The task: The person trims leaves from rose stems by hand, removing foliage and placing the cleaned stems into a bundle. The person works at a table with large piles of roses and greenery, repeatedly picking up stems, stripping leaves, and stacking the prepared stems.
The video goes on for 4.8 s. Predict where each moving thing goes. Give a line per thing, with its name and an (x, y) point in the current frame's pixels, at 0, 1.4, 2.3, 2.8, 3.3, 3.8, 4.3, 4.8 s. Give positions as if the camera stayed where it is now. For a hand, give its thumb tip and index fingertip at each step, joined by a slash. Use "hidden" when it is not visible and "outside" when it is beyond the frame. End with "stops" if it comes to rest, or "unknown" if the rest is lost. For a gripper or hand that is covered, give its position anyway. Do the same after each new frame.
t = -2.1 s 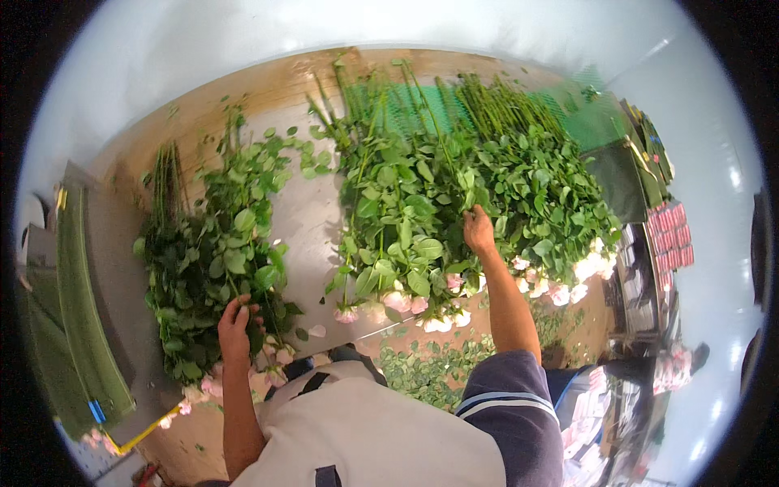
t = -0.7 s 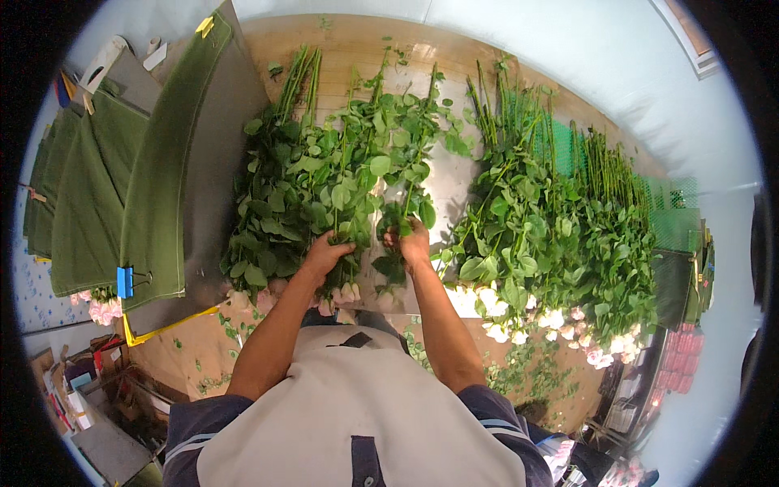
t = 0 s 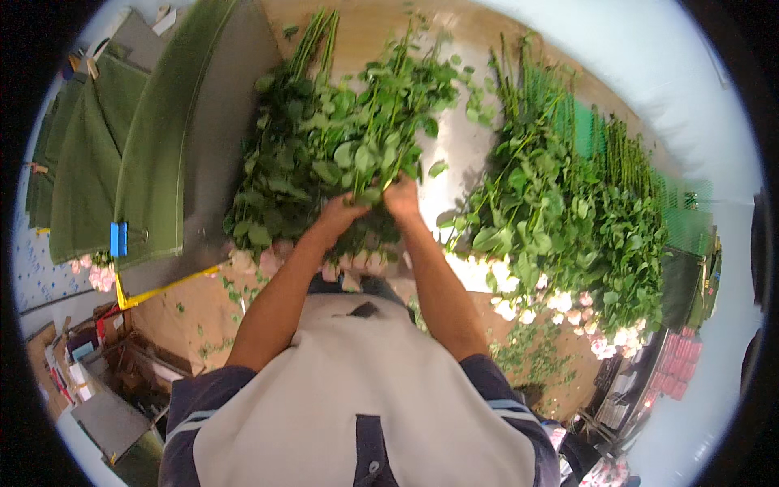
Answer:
small bunch of leafy pink roses: (380, 146) (392, 118) (401, 138) (393, 140) (238, 136) (98, 180) hidden hidden
leafy pink rose stem: hidden (332, 123) (327, 150) (327, 150) hidden hidden hidden hidden
left hand: (368, 209)/(363, 201) (319, 177)/(309, 174) (386, 185)/(387, 191) (392, 182)/(392, 187) (205, 269)/(210, 242) (97, 250)/(103, 237) (166, 290)/(170, 286) (472, 218)/(470, 202)
right hand: (375, 177)/(385, 175) (345, 180)/(339, 178) (397, 186)/(402, 186) (396, 182)/(397, 190) (415, 216)/(406, 215) (401, 243)/(395, 240) (477, 199)/(483, 203) (482, 199)/(476, 199)

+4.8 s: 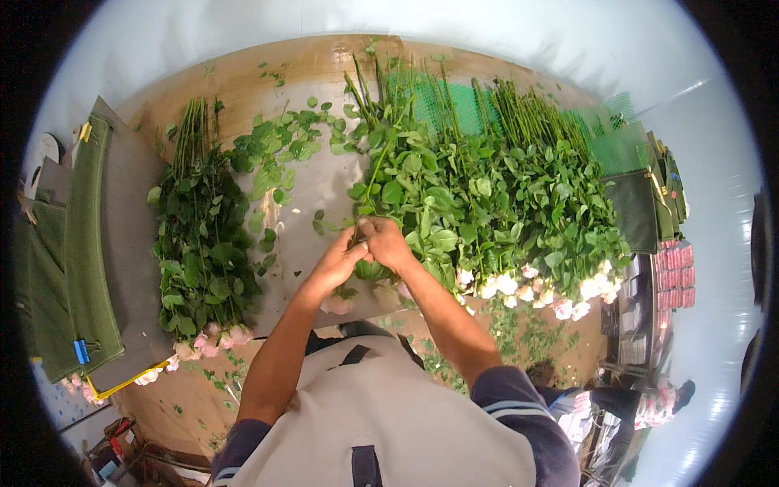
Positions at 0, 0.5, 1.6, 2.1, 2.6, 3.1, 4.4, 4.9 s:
bunch of long-stemmed pink roses: (387, 183) (389, 178) (292, 192) (282, 205) (264, 206) (285, 207) (299, 206) (296, 210)
left hand: (361, 247)/(358, 232) (388, 232)/(386, 228) (309, 233)/(312, 238) (279, 248)/(274, 249) (284, 249)/(270, 235) (314, 258)/(308, 257) (325, 245)/(318, 239) (324, 246)/(321, 245)
right hand: (365, 224)/(363, 226) (384, 207)/(387, 203) (312, 261)/(316, 249) (313, 198)/(321, 189) (322, 201)/(328, 199) (322, 216)/(330, 214) (344, 222)/(338, 224) (341, 211)/(345, 207)

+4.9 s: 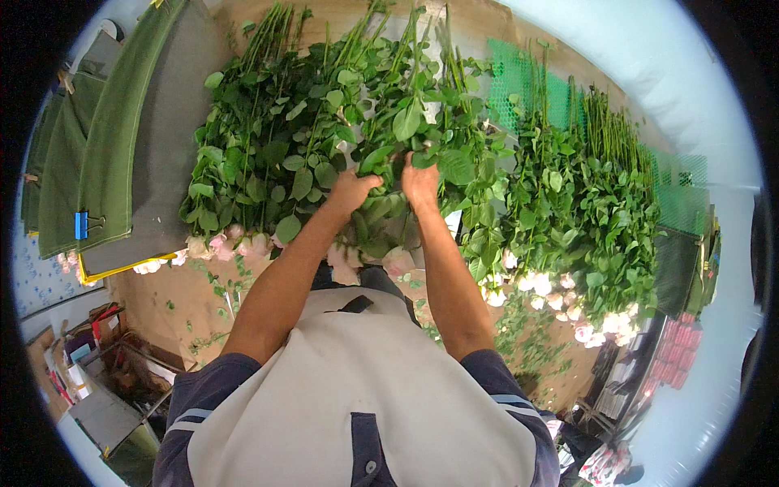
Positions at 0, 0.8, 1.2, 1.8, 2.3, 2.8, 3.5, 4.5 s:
bunch of long-stemmed pink roses: (365, 134) (342, 125) (348, 116) (353, 120) (361, 117) (368, 119) (371, 122) (363, 117)
leafy pink rose stem: (416, 128) (419, 140) (413, 135) (421, 139) (542, 168) (541, 171) hidden hidden
left hand: (382, 179)/(378, 177) (342, 183)/(338, 181) (345, 181)/(341, 178) (350, 182)/(337, 181) (353, 186)/(342, 180) (361, 184)/(333, 182) (373, 181)/(368, 178) (364, 165)/(363, 165)
right hand: (410, 151)/(414, 149) (407, 182)/(420, 170) (407, 186)/(417, 170) (422, 177)/(427, 169) (532, 210)/(535, 201) (534, 201)/(539, 194) (390, 168)/(385, 166) (384, 170)/(381, 172)

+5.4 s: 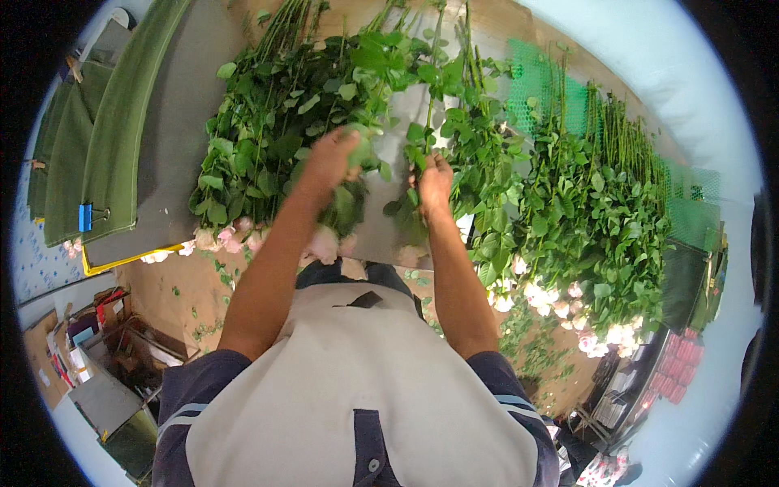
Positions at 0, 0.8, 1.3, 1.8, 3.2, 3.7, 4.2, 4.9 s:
bunch of long-stemmed pink roses: (359, 110) (380, 120) (389, 117) (395, 112) (335, 108) (354, 109) (365, 115) (343, 116)
leafy pink rose stem: hidden hidden hidden hidden hidden hidden (326, 117) (302, 120)
thick-stemmed pink rose: (428, 128) (421, 116) (419, 114) (420, 109) hidden hidden (426, 128) (423, 130)
left hand: (356, 137)/(363, 139) (390, 175)/(387, 166) (397, 186)/(395, 177) (403, 198)/(395, 181) (309, 169)/(302, 148) (338, 173)/(328, 159) (325, 147)/(307, 143) (297, 144)/(297, 140)
right hand: (423, 158)/(419, 157) (418, 171)/(420, 161) (413, 175)/(414, 173) (409, 178)/(407, 174) (334, 142)/(358, 137) (384, 144)/(377, 134) (407, 158)/(401, 153) (407, 172)/(414, 161)

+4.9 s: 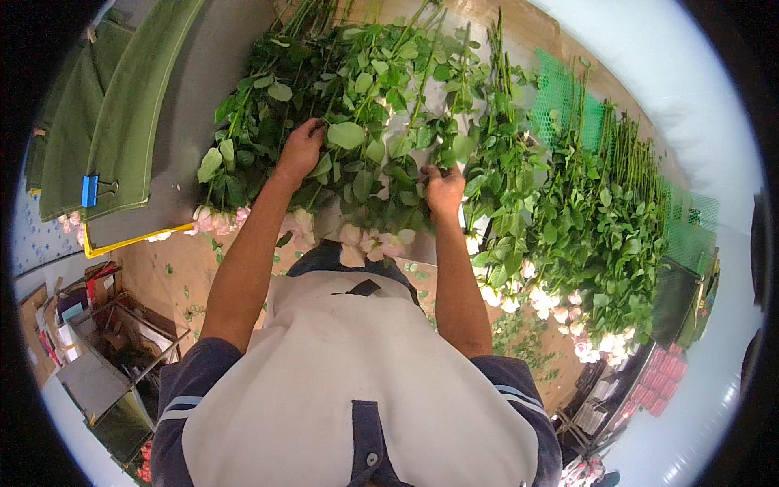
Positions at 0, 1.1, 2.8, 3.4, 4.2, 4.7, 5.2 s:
bunch of long-stemmed pink roses: (371, 122) (371, 122) (371, 122) (386, 93) (382, 113) (395, 100) (415, 108)
thick-stemmed pink rose: (448, 128) (447, 143) hidden hidden (459, 111) stops
left hand: (322, 128)/(320, 124) (334, 122)/(329, 108) (35, 222)/(31, 210) (192, 309)/(201, 307) (365, 168)/(355, 156) (383, 173)/(377, 164) (387, 189)/(389, 174)
right hand: (429, 168)/(435, 158) (434, 177)/(430, 184) (416, 133)/(414, 128) (375, 156)/(395, 150) (406, 152)/(416, 145) (402, 150)/(400, 147) (395, 160)/(402, 156)

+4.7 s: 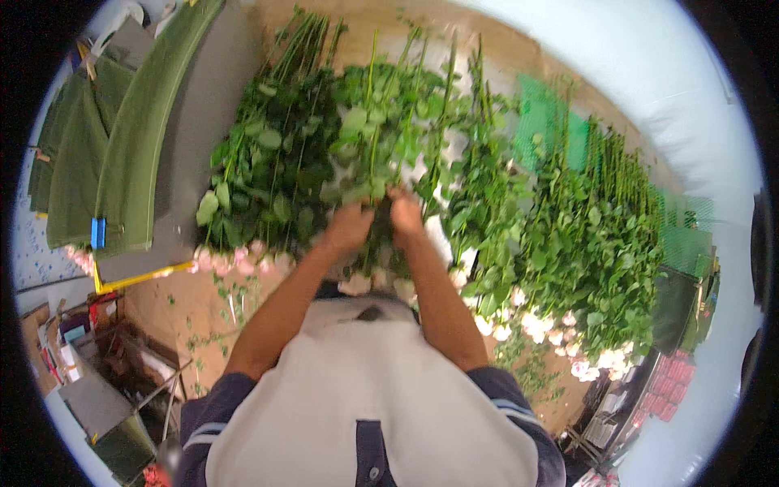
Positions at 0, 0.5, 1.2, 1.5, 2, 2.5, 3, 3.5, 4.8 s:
bunch of long-stemmed pink roses: (380, 140) (399, 146) (388, 146) (386, 156) (392, 149) (365, 163) (369, 153) (380, 153) (370, 150)
left hand: (371, 212)/(366, 203) (376, 227)/(377, 212) (339, 208)/(330, 197) (357, 211)/(351, 211) (390, 217)/(381, 203) (342, 218)/(336, 210) (354, 212)/(339, 207) (350, 218)/(351, 218) (314, 213)/(327, 217)
right hand: (389, 189)/(387, 185) (384, 197)/(391, 193) (397, 195)/(395, 192) (395, 189)/(384, 192) (387, 178)/(398, 177) (449, 136)/(443, 140) (399, 190)/(408, 183) (376, 188)/(377, 191) (371, 189)/(376, 187)

